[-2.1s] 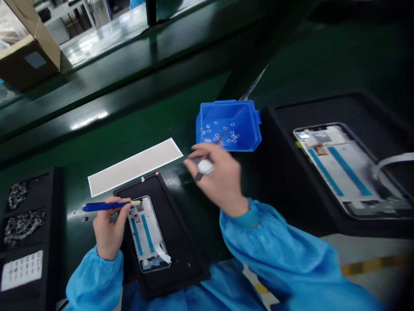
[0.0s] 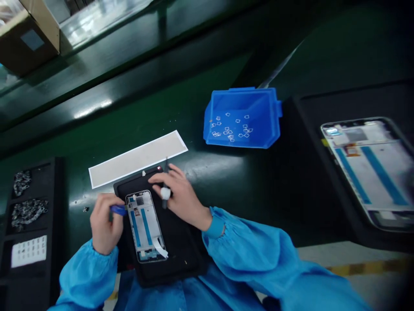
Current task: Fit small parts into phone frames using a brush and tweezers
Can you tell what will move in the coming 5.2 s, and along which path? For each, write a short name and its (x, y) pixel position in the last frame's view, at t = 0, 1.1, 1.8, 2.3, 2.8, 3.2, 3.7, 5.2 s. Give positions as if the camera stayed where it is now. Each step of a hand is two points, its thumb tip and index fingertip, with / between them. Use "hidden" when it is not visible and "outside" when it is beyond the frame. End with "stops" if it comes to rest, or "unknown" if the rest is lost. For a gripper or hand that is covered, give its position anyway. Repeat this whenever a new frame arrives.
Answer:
blue-handled brush: (118, 210) (176, 174) (178, 177) (178, 176) (131, 180) (137, 185) (140, 186) (146, 187)
black tweezers: (166, 183) (192, 146) (191, 147) (193, 147) (171, 185) (161, 187) (162, 187) (159, 190)
left hand: (118, 203)/(124, 202) (167, 170)/(172, 160) (168, 173)/(173, 161) (167, 174)/(173, 161) (135, 181)/(138, 182) (138, 187)/(138, 191) (139, 189)/(140, 191) (140, 191)/(141, 191)
right hand: (159, 183)/(150, 180) (176, 144)/(180, 148) (174, 148)/(182, 152) (176, 146)/(185, 150) (157, 182)/(165, 185) (147, 187)/(153, 193) (146, 186)/(152, 194) (146, 190)/(152, 195)

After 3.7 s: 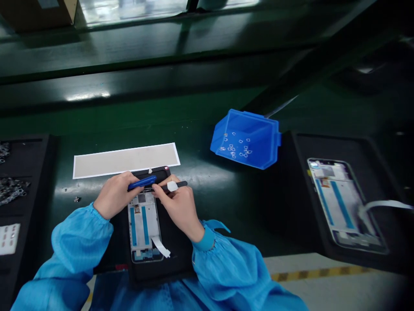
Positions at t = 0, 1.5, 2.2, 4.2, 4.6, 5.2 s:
blue-handled brush: (142, 182) (147, 185) (145, 183) hidden (128, 237) (68, 217)
black tweezers: (169, 187) (166, 189) (187, 184) hidden (242, 246) (214, 216)
black tray with phone frame, yellow tab: (346, 203) (346, 203) (346, 203) outside (185, 226) (162, 233)
tiny black part: (77, 199) (77, 199) (77, 199) (77, 199) (77, 199) (79, 208)
right hand: (154, 184)/(157, 192) (153, 187)/(157, 193) (169, 178)/(172, 184) unknown

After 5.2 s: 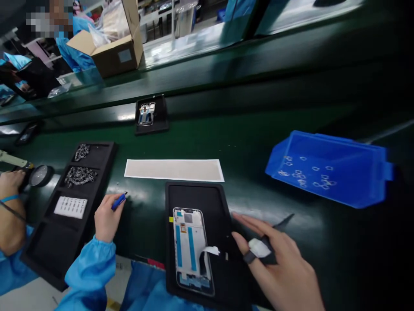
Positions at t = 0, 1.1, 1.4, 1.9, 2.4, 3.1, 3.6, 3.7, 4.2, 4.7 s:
blue-handled brush: (118, 201) (123, 203) (124, 203) (120, 202) (134, 214) (113, 216) (127, 243) (125, 230) (133, 207) (137, 206)
black tweezers: (267, 239) (157, 193) (157, 193) (159, 194) (163, 203) (185, 200) (185, 207) (187, 206) (199, 201) (205, 200)
tiny black part: (127, 197) (144, 202) (144, 202) (143, 202) (146, 203) (164, 204) (165, 207) (165, 205) (174, 198) (182, 198)
left hand: (125, 200)/(125, 196) (143, 206)/(143, 202) (144, 206)/(141, 203) (141, 205)/(140, 202) (144, 205)/(144, 203) (133, 200)/(143, 199) (148, 228)/(150, 224) (140, 213)/(146, 220) (153, 202)/(150, 202) (159, 203)/(153, 200)
right hand: (237, 235)/(235, 215) (145, 204)/(144, 192) (145, 204)/(145, 192) (150, 204)/(144, 192) (149, 204)/(149, 195) (164, 202)/(168, 193) (166, 206)/(168, 197) (166, 207)/(168, 196) (175, 201)/(181, 192) (182, 200)/(188, 189)

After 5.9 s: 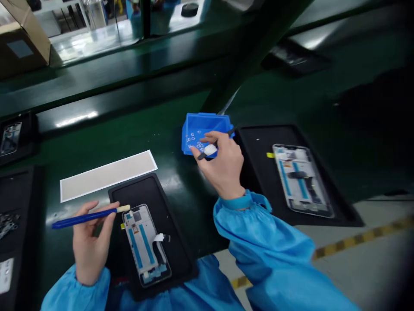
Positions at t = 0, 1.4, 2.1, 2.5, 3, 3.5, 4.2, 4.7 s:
blue-handled brush: (91, 217) (121, 222) (122, 222) (122, 223) (126, 232) (127, 242) (82, 226) (142, 229)
black tweezers: (214, 146) (154, 198) stops
left hand: (114, 213)/(100, 205) (134, 215)/(133, 212) (135, 215)/(135, 212) (134, 215)/(134, 212) (136, 219)/(136, 215) (136, 223)/(138, 218) (112, 218)/(111, 217) (125, 224)/(134, 211)
right hand: (194, 153)/(197, 142) (151, 204)/(141, 200) stops

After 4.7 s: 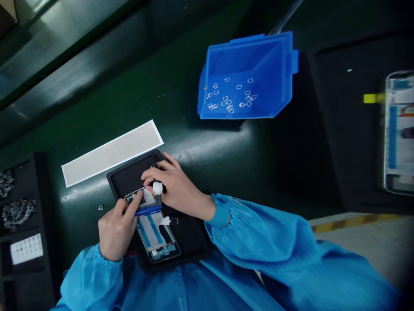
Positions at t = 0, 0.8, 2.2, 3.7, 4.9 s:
blue-handled brush: (148, 210) (158, 140) (132, 148) (139, 178) (146, 179)
black tweezers: (157, 181) (176, 111) (197, 138) (161, 181) (161, 185)
left hand: (129, 206)/(138, 192) (150, 146)/(154, 134) (131, 156)/(136, 151) (136, 186)/(138, 188) (138, 186)/(138, 186)
right hand: (155, 184)/(142, 183) (155, 110)/(155, 117) (170, 137)/(180, 142) (146, 183)/(152, 189) (144, 186)/(152, 190)

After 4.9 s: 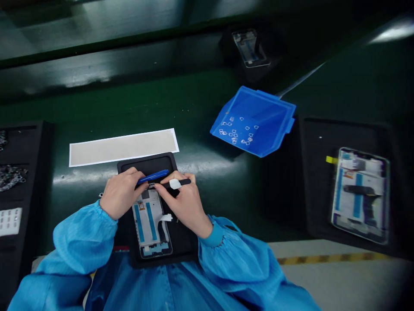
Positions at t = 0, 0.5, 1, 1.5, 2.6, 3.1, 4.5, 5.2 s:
blue-handled brush: (152, 177) (148, 175) (130, 254) (62, 86) (183, 44) (78, 247) (88, 201) (85, 195)
black tweezers: (172, 184) (173, 185) (201, 181) (178, 172) (166, 163) (197, 160) (120, 182) (125, 177)
black tray with phone frame, yellow tab: (157, 213) (157, 213) (155, 216) (93, 76) (62, 78) stops
black tray with phone frame, black cable: (252, 50) (252, 50) (252, 50) (252, 50) (222, 39) (152, 227) stops
left hand: (144, 182)/(142, 182) (141, 181)/(140, 180) (128, 243)/(121, 218) (74, 94)/(69, 93) (191, 56)/(179, 57) (100, 237)/(92, 203) (99, 197)/(102, 192) (93, 191)/(96, 187)
right hand: (156, 182)/(161, 187) (159, 182)/(164, 187) (190, 171)/(184, 172) (172, 168)/(160, 155) (171, 174)/(153, 152) (190, 156)/(187, 144) (107, 197)/(104, 188) (109, 189)/(109, 178)

